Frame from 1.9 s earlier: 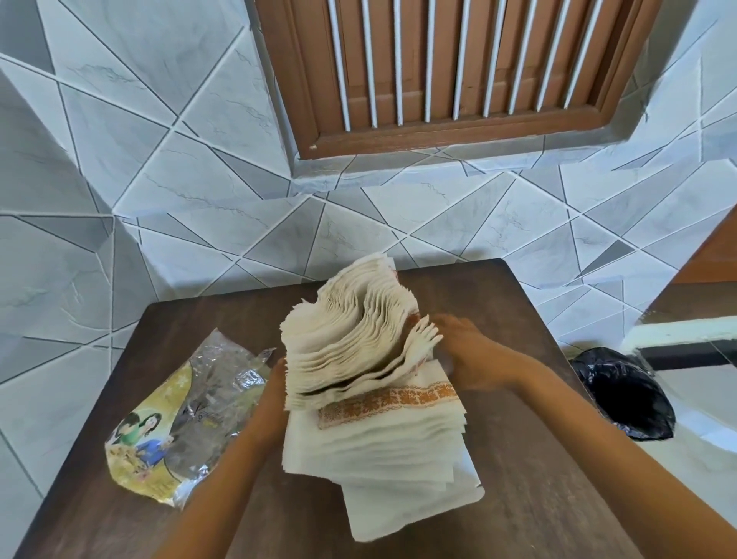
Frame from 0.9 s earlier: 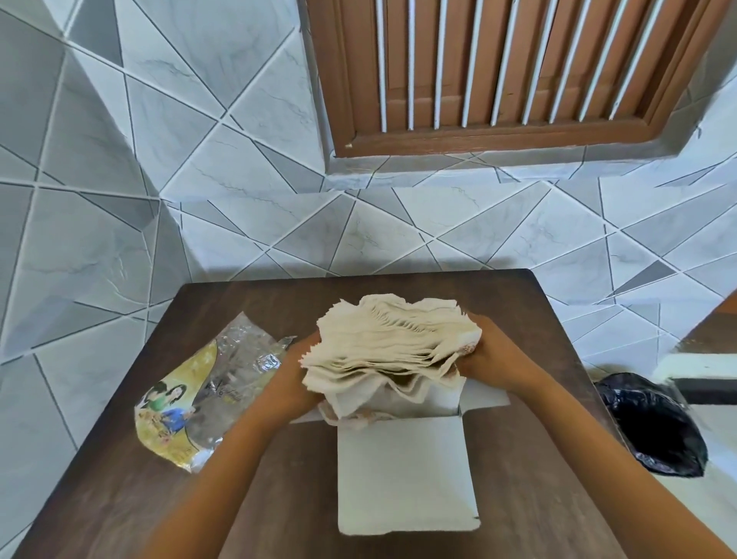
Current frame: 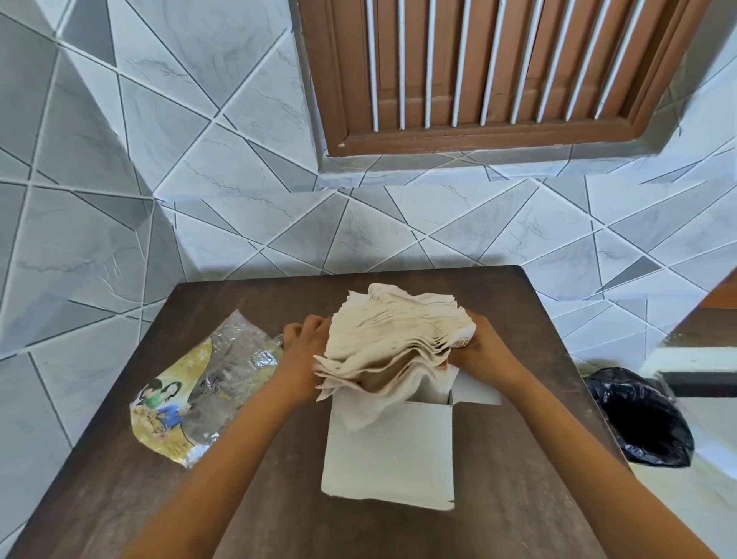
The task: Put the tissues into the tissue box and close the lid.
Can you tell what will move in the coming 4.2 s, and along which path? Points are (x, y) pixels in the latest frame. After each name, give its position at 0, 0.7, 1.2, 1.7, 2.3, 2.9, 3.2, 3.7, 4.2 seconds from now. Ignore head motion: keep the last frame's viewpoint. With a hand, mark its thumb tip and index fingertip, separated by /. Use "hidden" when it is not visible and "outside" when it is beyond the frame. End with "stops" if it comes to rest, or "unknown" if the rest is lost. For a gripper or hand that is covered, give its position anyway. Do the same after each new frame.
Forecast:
stack of white tissues: (391, 346) (381, 351) (392, 355) (392, 346) (386, 370) (388, 378) (383, 370) (385, 372) (376, 360)
black and orange cardboard tissue box: (394, 413) (394, 413) (394, 413) (394, 413) (394, 413) (394, 413) (394, 413) (380, 403) (375, 395)
left hand: (355, 351)/(350, 326) (337, 339)/(341, 326) (372, 413)/(353, 306) (361, 370)/(354, 355) (354, 378)/(370, 341) (367, 371)/(366, 363) (361, 373)/(369, 342) (352, 352)/(359, 332) (334, 350)/(310, 347)
right hand: (426, 347)/(419, 318) (415, 355)/(408, 322) (413, 365)/(411, 322) (412, 373)/(414, 310) (412, 382)/(406, 343) (413, 373)/(404, 359) (407, 385)/(399, 344) (405, 374)/(414, 334) (421, 337)/(441, 341)

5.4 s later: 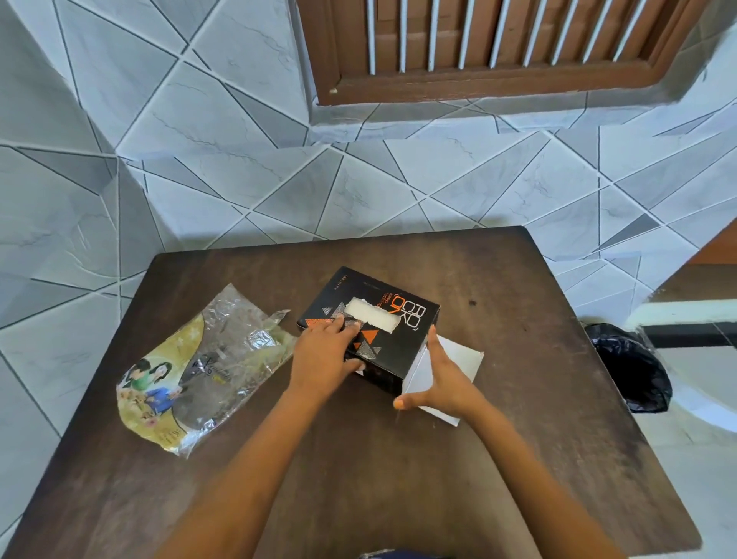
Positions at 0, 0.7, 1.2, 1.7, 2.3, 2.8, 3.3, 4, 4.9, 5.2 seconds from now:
black and orange cardboard tissue box: (372, 327) (376, 325) (384, 331) (383, 331) (386, 332) (384, 330) (386, 330) (387, 330) (372, 311) (358, 283)
left hand: (363, 359)/(357, 315) (356, 350)/(335, 307) (354, 347)/(340, 317) (358, 347)/(342, 318) (359, 346)/(343, 321) (359, 346)/(342, 320) (359, 346)/(343, 319) (358, 345)/(342, 318) (340, 333)/(331, 307) (326, 301)/(319, 278)
right hand: (391, 402)/(432, 324) (421, 335)/(444, 286) (463, 329)/(490, 320) (465, 327)/(485, 328) (457, 359)/(461, 313) (439, 332)/(445, 305) (452, 319)/(452, 298) (446, 314)/(448, 300) (408, 333)/(420, 297) (390, 300)/(398, 271)

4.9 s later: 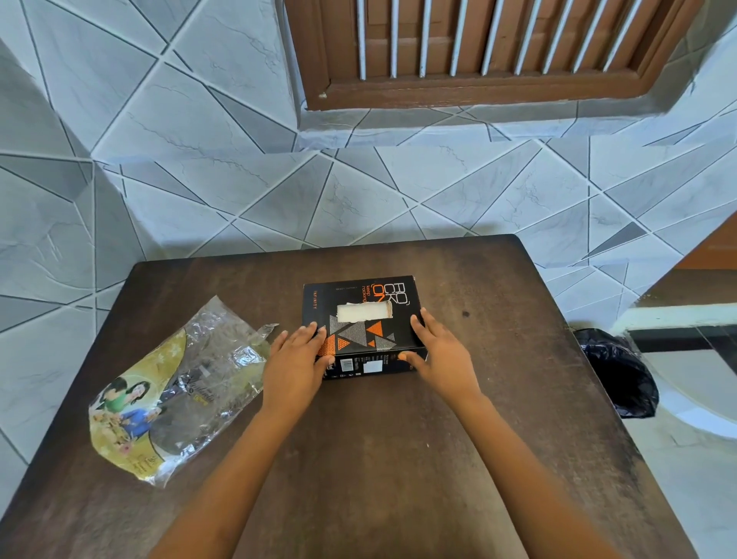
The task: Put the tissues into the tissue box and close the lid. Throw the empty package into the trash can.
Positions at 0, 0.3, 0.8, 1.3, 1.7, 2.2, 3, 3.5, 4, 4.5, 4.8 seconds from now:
black and orange cardboard tissue box: (364, 326) (351, 298) (345, 264) stops
clear and yellow plastic package: (179, 392) (179, 392) (179, 392) (179, 392) (199, 387) (262, 405) (334, 394) (380, 410) (486, 412) outside outside
left hand: (331, 350)/(322, 322) (316, 315)/(309, 291) (311, 276)/(306, 254) (226, 340)/(215, 321) (172, 416)/(125, 388) (259, 442)/(239, 378) (308, 381)/(324, 376) (367, 408)/(370, 376) (468, 403)/(478, 384) outside outside
right hand: (402, 349)/(414, 311) (383, 314)/(391, 284) (371, 278)/(381, 250) (308, 349)/(309, 331) (257, 383)/(276, 354) (281, 410)/(263, 397) (326, 413)/(357, 343) (385, 406)/(393, 390) (504, 417)/(504, 400) outside outside

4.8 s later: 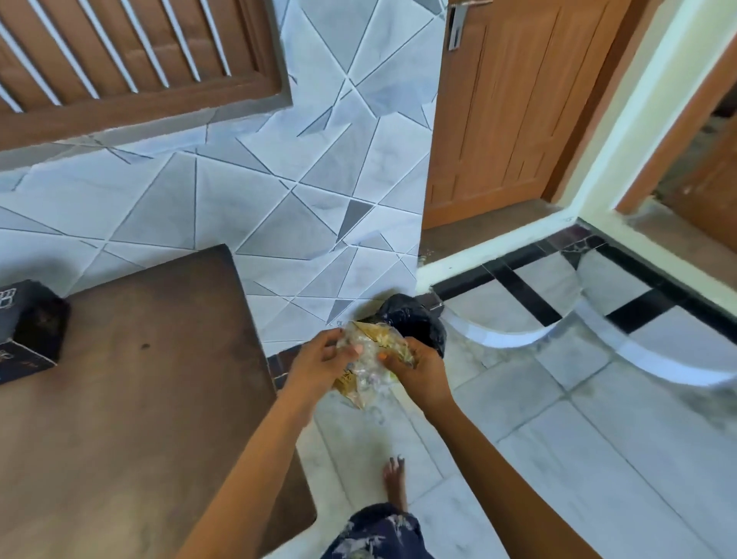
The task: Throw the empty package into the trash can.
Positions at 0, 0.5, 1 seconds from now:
clear and yellow plastic package: (368, 360) (417, 282) (414, 304)
left hand: (365, 345)/(353, 333) (409, 287)/(397, 281) (403, 311)/(406, 310)
right hand: (380, 355)/(384, 348) (426, 294)/(425, 289) (421, 311)/(423, 313)

